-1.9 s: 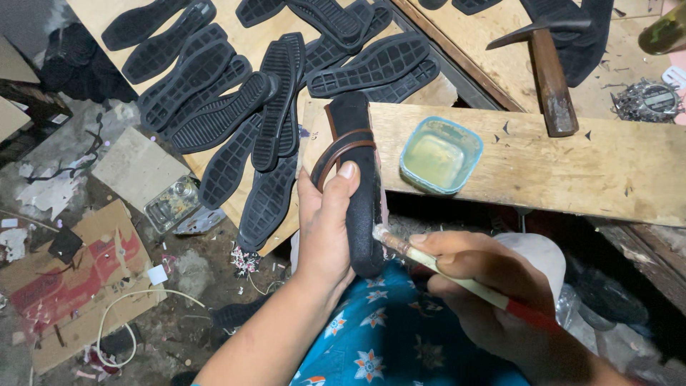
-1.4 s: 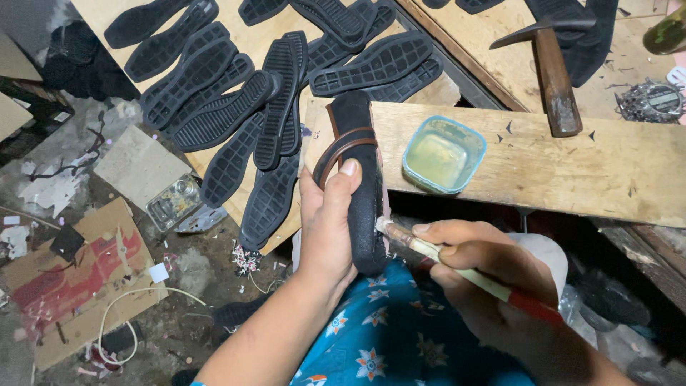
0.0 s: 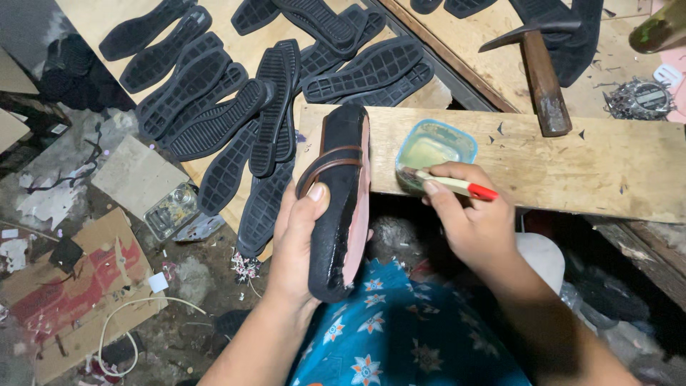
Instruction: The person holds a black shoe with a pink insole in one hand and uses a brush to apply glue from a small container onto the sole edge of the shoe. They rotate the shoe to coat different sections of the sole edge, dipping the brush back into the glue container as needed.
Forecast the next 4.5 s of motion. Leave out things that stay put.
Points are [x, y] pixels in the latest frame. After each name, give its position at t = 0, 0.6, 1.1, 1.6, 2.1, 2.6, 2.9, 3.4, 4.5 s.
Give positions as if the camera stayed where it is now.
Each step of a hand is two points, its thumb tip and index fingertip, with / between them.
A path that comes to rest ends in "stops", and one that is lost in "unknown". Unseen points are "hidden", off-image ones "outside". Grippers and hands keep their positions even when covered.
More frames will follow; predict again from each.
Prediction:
black shoe with pink insole: [340, 204] [338, 235] [347, 184] [296, 209] [332, 227] [347, 240] [356, 239] [387, 249] [385, 255]
cream brush with red tip: [450, 183] [470, 146] [493, 126] [502, 155] [465, 150] [448, 138] [514, 157] [533, 254] [504, 260]
left hand: [319, 190]/[335, 171] [273, 198]/[353, 216] [352, 251]/[350, 192] [298, 246]/[298, 186] [356, 273]/[342, 213] [367, 286]/[326, 195] [374, 284]/[339, 194] [400, 303]/[379, 199] [392, 286]/[391, 221]
right hand: [429, 190]/[431, 175] [457, 210]/[475, 132] [442, 206]/[490, 113] [430, 210]/[495, 146] [468, 160]/[467, 144] [446, 147]/[451, 137] [501, 166]/[510, 154] [496, 261]/[519, 228] [467, 266]/[477, 242]

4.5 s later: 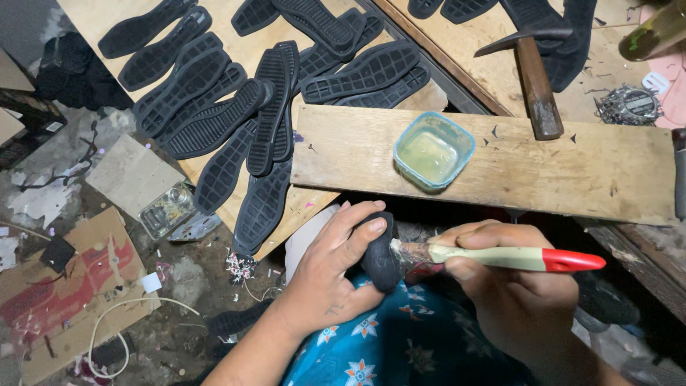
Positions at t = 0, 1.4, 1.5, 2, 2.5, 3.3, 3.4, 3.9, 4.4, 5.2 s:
black shoe with pink insole: [381, 252] [377, 242] [376, 241] [376, 240] [375, 237] [385, 217] stops
cream brush with red tip: [497, 257] [478, 281] [478, 286] [478, 276] [475, 285] [481, 235] [479, 235] [473, 241] [497, 238] [495, 203]
left hand: [387, 284]/[387, 218] [390, 288]/[371, 196] [390, 287]/[368, 193] [392, 289]/[367, 190] [391, 286]/[360, 182] [398, 264]/[350, 147] [398, 265]/[351, 148] [398, 259]/[346, 144] [386, 247]/[340, 139] [381, 215]/[346, 122]
right hand: [461, 264]/[471, 240] [441, 284]/[448, 264] [438, 288]/[447, 268] [441, 272]/[452, 252] [432, 281]/[444, 263] [446, 229]/[457, 209] [444, 228]/[454, 209] [440, 233]/[446, 213] [453, 231]/[458, 216] [449, 198]/[462, 179]

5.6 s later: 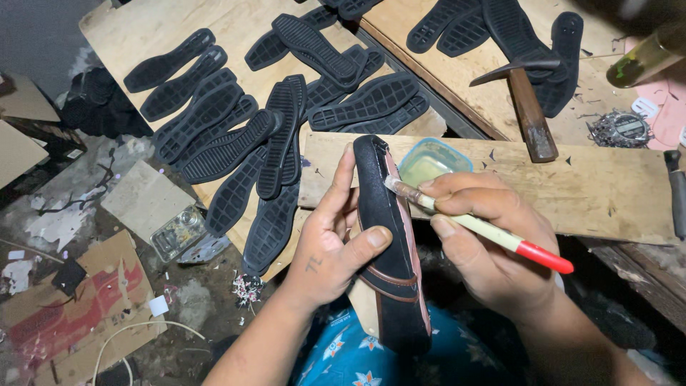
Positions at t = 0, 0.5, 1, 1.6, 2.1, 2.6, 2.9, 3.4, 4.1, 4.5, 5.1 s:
black shoe with pink insole: [387, 241] [386, 238] [383, 241] [343, 255] [346, 244] [381, 252] [378, 251] [375, 250] [371, 250] [370, 247] [368, 245]
cream brush with red tip: [478, 226] [476, 232] [481, 245] [432, 170] [496, 200] [509, 207] [521, 190] [512, 196] [493, 211] [484, 218] [474, 224]
left hand: [386, 235]/[352, 150] [381, 228]/[350, 150] [369, 218]/[345, 153] [299, 231]/[332, 215] [309, 248]/[338, 210] [361, 272]/[373, 207] [360, 276]/[372, 207] [367, 283]/[368, 208] [365, 270]/[362, 204] [365, 263]/[360, 202] [363, 251]/[358, 199]
right hand: [440, 221]/[448, 203] [438, 230]/[447, 212] [446, 239]/[451, 225] [427, 180]/[431, 170] [479, 202]/[478, 199] [481, 209]/[495, 191] [490, 199]/[501, 181] [484, 198]/[494, 180] [467, 216]/[475, 195] [457, 224]/[465, 204] [448, 232]/[455, 212]

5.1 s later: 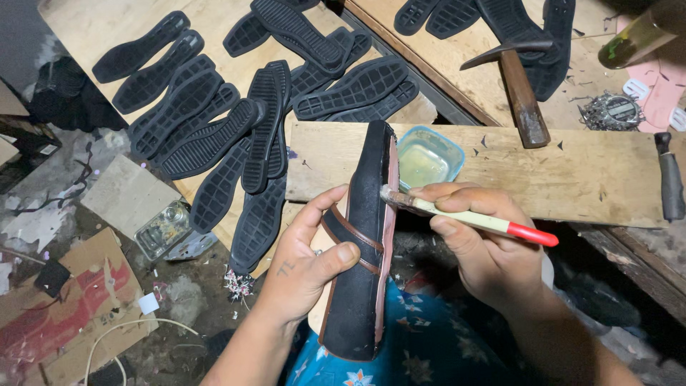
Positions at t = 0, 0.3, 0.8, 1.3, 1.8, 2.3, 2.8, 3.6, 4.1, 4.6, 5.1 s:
black shoe with pink insole: [359, 240] [357, 237] [356, 232] [354, 223] [355, 223] [356, 226] [358, 226] [357, 223] [337, 213] [348, 214] [374, 218]
cream brush with red tip: [468, 217] [463, 224] [465, 246] [466, 240] [455, 266] [456, 257] [458, 251] [461, 247] [432, 163] [486, 192] [483, 235]
left hand: [354, 248]/[347, 192] [352, 241]/[347, 190] [347, 235]/[342, 185] [355, 242]/[335, 182] [349, 231]/[335, 181] [345, 226]/[340, 183] [345, 221]/[340, 183] [345, 222]/[336, 182] [304, 223]/[333, 198] [325, 237]/[335, 198] [360, 245]/[353, 194]
right hand: [441, 225]/[449, 204] [437, 232]/[441, 214] [441, 253]/[444, 236] [442, 248]/[445, 232] [430, 264]/[435, 248] [426, 260]/[431, 242] [430, 255]/[433, 238] [429, 258]/[432, 241] [424, 175]/[427, 164] [471, 199]/[467, 191] [452, 246]/[460, 225]

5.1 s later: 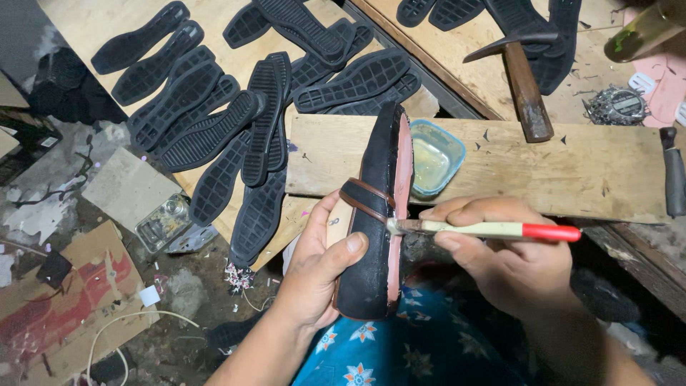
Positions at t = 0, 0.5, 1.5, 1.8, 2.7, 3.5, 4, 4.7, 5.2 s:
black shoe with pink insole: [374, 211] [368, 206] [362, 188] [360, 186] [363, 187] [359, 183] [355, 183] [356, 190] [356, 191]
cream brush with red tip: [483, 229] [472, 247] [459, 269] [463, 270] [478, 274] [463, 273] [459, 281] [463, 270] [458, 277]
left hand: [360, 238]/[353, 188] [356, 231]/[347, 187] [358, 232]/[328, 176] [356, 226]/[332, 172] [353, 220]/[342, 172] [346, 208]/[338, 170] [340, 202]/[336, 169] [340, 201]/[346, 175] [337, 196]/[353, 176]
right hand: [452, 240]/[461, 219] [436, 246]/[451, 229] [427, 257]/[436, 243] [428, 263]/[439, 245] [444, 273]/[453, 254] [425, 270]/[439, 249] [424, 283]/[435, 264] [427, 272]/[439, 254] [424, 278]/[434, 260]

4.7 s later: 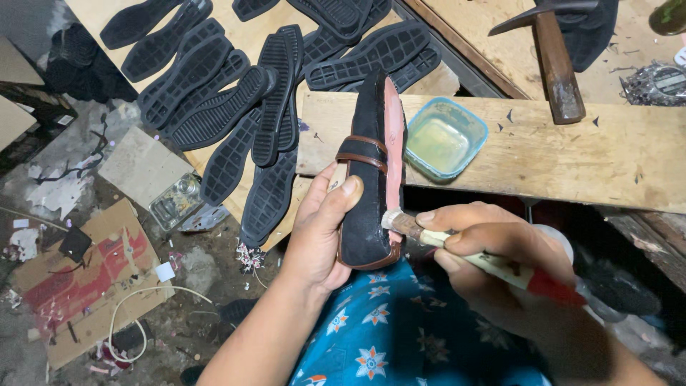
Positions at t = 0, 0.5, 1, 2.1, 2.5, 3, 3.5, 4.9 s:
black shoe with pink insole: [370, 172] [369, 173] [372, 177] [321, 180] [319, 173] [343, 237] [366, 250] [370, 243]
cream brush with red tip: [482, 258] [476, 265] [481, 262] [464, 127] [511, 158] [542, 198] [518, 274] [492, 286]
left hand: [353, 183]/[360, 156] [350, 178]/[366, 157] [344, 175]/[367, 170] [306, 233]/[284, 178] [321, 207]/[278, 161] [340, 285]/[304, 201] [381, 307]/[357, 218] [380, 291]/[357, 206]
right hand: [443, 259]/[457, 241] [440, 265]/[452, 247] [444, 267]/[456, 252] [453, 139]/[460, 126] [496, 164]/[499, 153] [513, 216]/[515, 193] [458, 268]/[471, 244] [441, 283]/[458, 262]

